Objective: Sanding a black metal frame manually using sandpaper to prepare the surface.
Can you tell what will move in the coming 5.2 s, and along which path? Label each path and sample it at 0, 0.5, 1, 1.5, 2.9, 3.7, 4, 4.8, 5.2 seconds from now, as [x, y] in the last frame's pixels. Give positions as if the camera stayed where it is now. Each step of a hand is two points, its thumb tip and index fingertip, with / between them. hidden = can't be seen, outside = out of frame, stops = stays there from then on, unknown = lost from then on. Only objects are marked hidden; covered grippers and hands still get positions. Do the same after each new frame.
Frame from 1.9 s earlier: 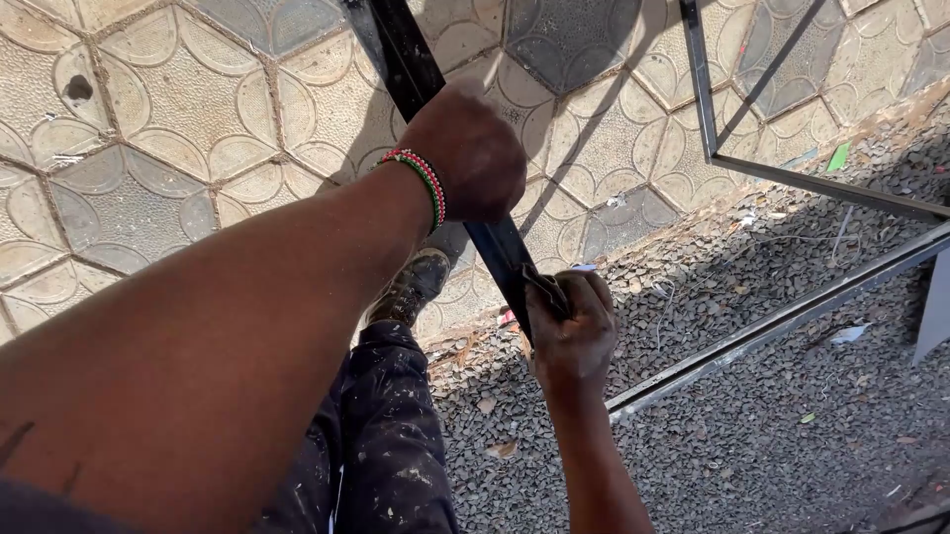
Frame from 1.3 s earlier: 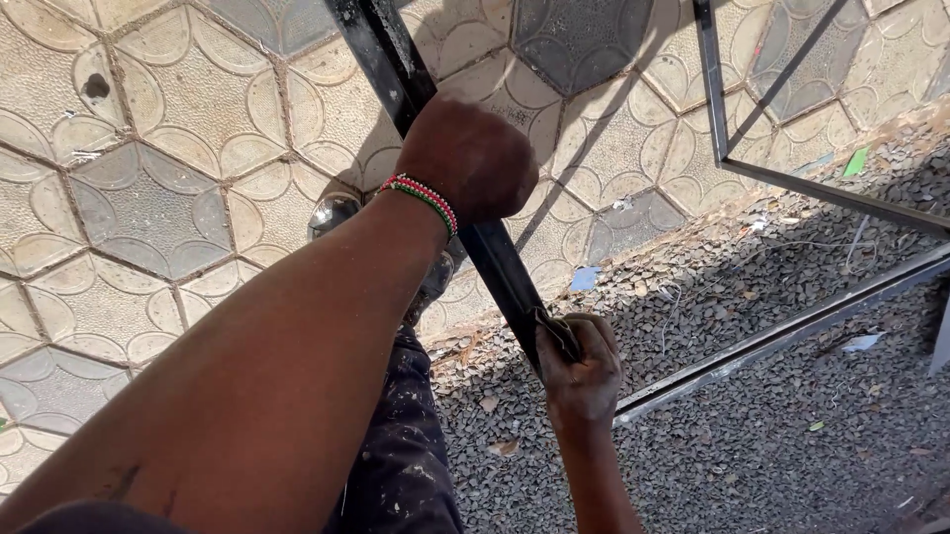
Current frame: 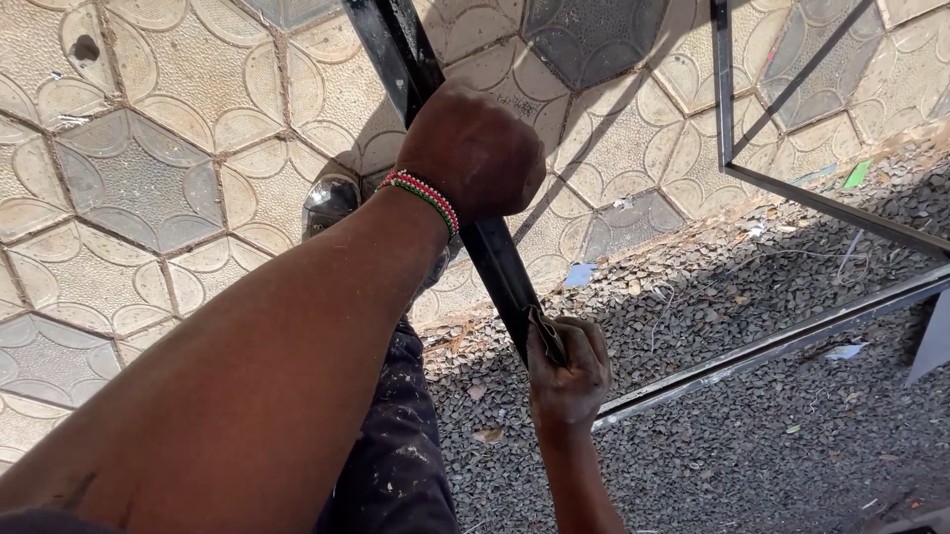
folded piece of sandpaper: [548, 337] [514, 271] [524, 291] [555, 338] [497, 366] [446, 335] [484, 350] [535, 339] [549, 302]
left hand: [530, 154]/[500, 176] [544, 144]/[502, 172] [554, 141]/[507, 156] [560, 141]/[503, 162] [534, 140]/[489, 160] [523, 140]/[479, 152] [537, 142]/[504, 145] [439, 70]/[454, 11] [488, 271]/[512, 261]
right hand: [531, 329]/[540, 326] [499, 258]/[507, 263] [512, 282]/[522, 276] [535, 333]/[545, 325] [483, 364]/[495, 366] [438, 319]/[454, 331] [468, 345]/[478, 348] [539, 343]/[529, 314] [537, 310]/[544, 296]

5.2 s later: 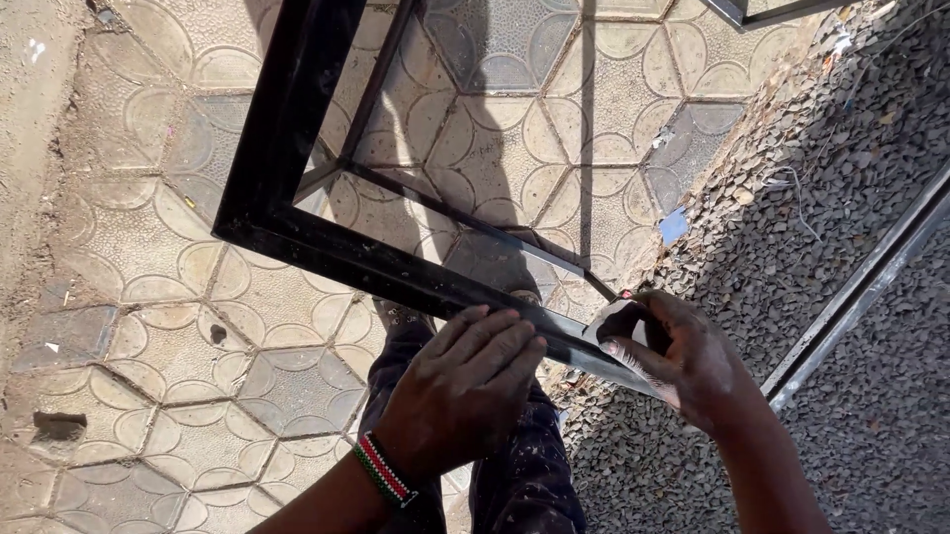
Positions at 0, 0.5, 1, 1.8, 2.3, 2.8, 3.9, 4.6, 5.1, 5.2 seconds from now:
folded piece of sandpaper: [623, 326] [469, 226] [508, 281] [497, 272] [525, 282] [529, 296] [442, 259] [531, 295] [491, 285] [404, 242]
left hand: [525, 373]/[542, 347] [208, 203]/[308, 193] [198, 258]/[284, 239] [276, 238]/[327, 219] [256, 253]/[322, 226] [271, 252]/[333, 224] [265, 249]/[315, 251] [269, 246]/[327, 223] stops
right hand: [615, 345]/[617, 321] [446, 236]/[469, 210] [489, 295]/[514, 274] [464, 292]/[484, 285] [502, 291]/[533, 299] [506, 302]/[537, 308] [422, 260]/[455, 275] [504, 298]/[535, 304] [469, 285]/[500, 295] [379, 239]/[411, 253]

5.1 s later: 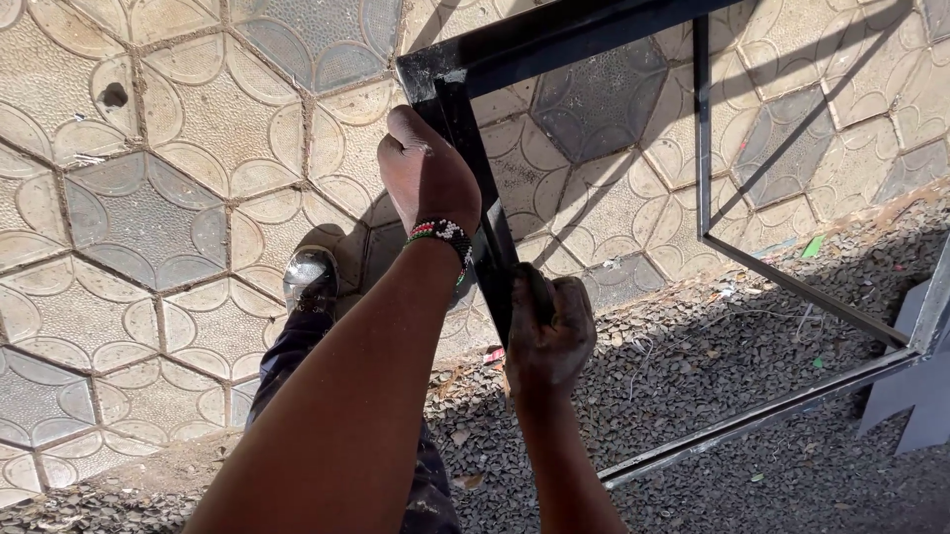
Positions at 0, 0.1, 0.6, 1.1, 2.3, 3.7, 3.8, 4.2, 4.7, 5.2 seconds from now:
folded piece of sandpaper: [534, 292] [515, 214] [513, 228] [519, 243] [516, 186] [508, 161] [534, 181] [530, 333] [572, 272] [581, 342]
left hand: [398, 121]/[435, 140] [400, 116]/[432, 138] [394, 119]/[417, 153] [393, 119]/[422, 151] [402, 129]/[424, 135] [399, 150]/[414, 155] [408, 148]/[422, 152] [413, 181]/[411, 157] [394, 156]/[382, 140] [381, 123]/[387, 118]
right hand: [520, 279]/[531, 303] [501, 196]/[509, 224] [503, 217]/[510, 244] [507, 232]/[514, 255] [495, 178]/[519, 185] [486, 156]/[515, 167] [507, 179]/[531, 190] [506, 336]/[512, 335] [557, 276]/[566, 271] [564, 335]/[574, 329]

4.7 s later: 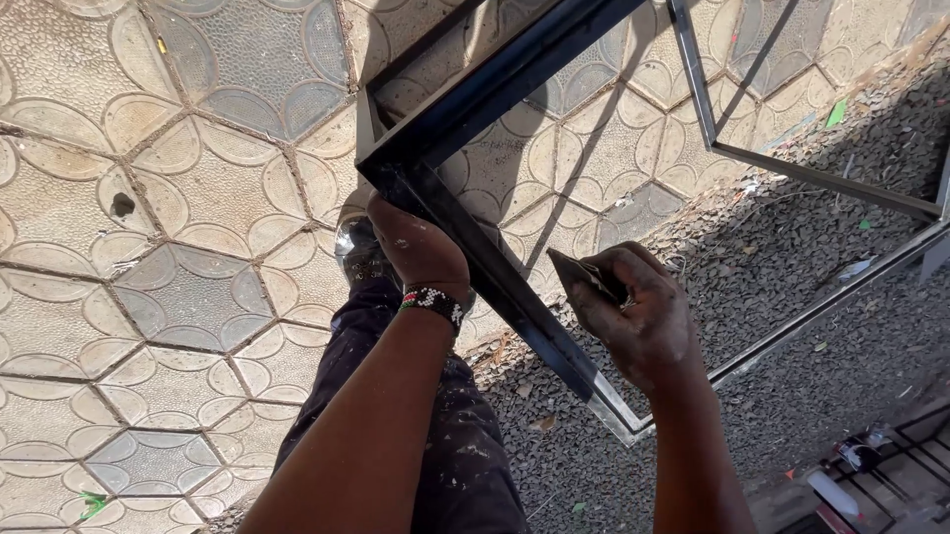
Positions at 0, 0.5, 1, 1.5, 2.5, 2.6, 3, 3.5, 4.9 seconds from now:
folded piece of sandpaper: [585, 279] [610, 327] [583, 322] [647, 335] [614, 356] [607, 348] [604, 357] [598, 372] [589, 372]
left hand: [391, 201]/[374, 184] [370, 183]/[372, 168] [393, 189]/[413, 168] [576, 344]/[556, 334] [509, 321]/[503, 342] [504, 304]/[500, 332] [484, 286]/[514, 275] [459, 271]/[520, 260] [494, 281]/[516, 278]
right hand: [572, 288]/[578, 278] [593, 327]/[601, 316] [571, 336]/[586, 331] [641, 355]/[626, 320] [613, 348]/[597, 314] [596, 353]/[596, 312] [578, 358]/[593, 344] [579, 357]/[586, 357] [562, 361]/[577, 366]

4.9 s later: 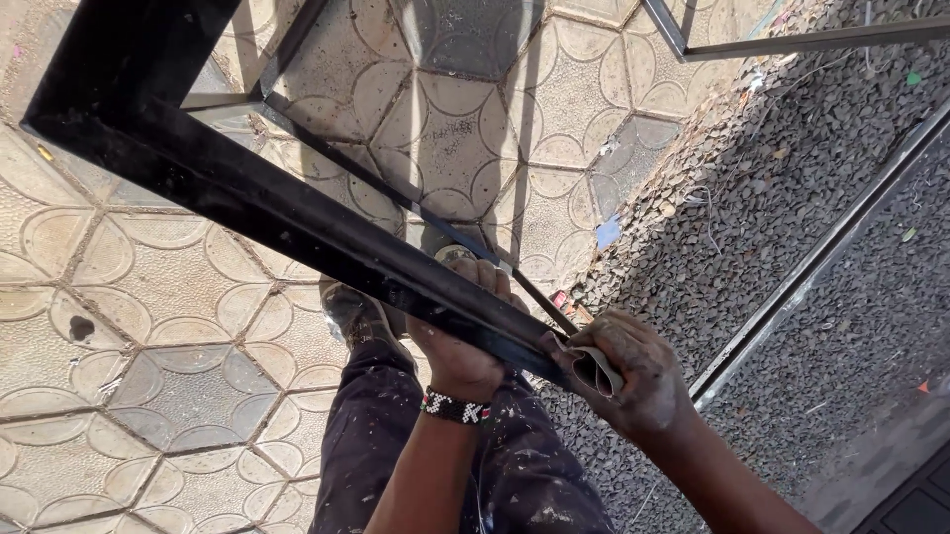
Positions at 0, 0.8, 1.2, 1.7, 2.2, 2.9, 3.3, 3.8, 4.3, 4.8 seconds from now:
folded piece of sandpaper: [588, 365] [584, 359] [497, 285] [471, 260] [477, 248] [534, 289] [512, 274] [481, 260] [536, 314] [645, 274]
left hand: [423, 286]/[456, 272] [419, 271]/[455, 282] [478, 265]/[486, 262] [487, 278]/[475, 265] [441, 247]/[445, 239] [460, 254]/[453, 245] [457, 260]/[453, 249] [455, 258]/[452, 249] [469, 265]/[457, 245] [417, 254]/[444, 260]
right hand: [548, 361]/[570, 362] [551, 348]/[566, 357] [461, 281]/[484, 296] [433, 260]/[455, 278] [436, 255]/[460, 255] [488, 283]/[515, 293] [463, 269]/[488, 273] [434, 252]/[473, 277] [493, 302]/[524, 326] [606, 282]/[635, 281]

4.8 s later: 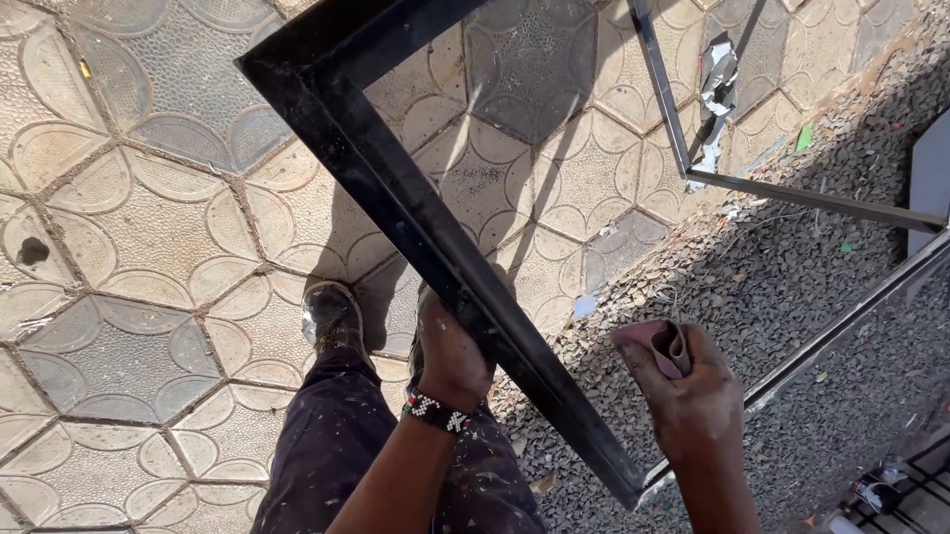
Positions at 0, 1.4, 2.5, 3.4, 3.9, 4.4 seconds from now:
folded piece of sandpaper: [658, 346] [617, 397] [614, 387] [618, 405] [623, 397] [602, 403]
left hand: [465, 271]/[486, 284] [493, 265]/[495, 289] [506, 268]/[500, 305] [543, 398]/[558, 397] [541, 414]/[549, 406] [532, 417]/[550, 405]
right hand: [624, 344]/[644, 349] [609, 404]/[606, 384] [597, 388]/[594, 344] [608, 400]/[600, 380] [612, 405]/[591, 397] [600, 394]/[588, 387]

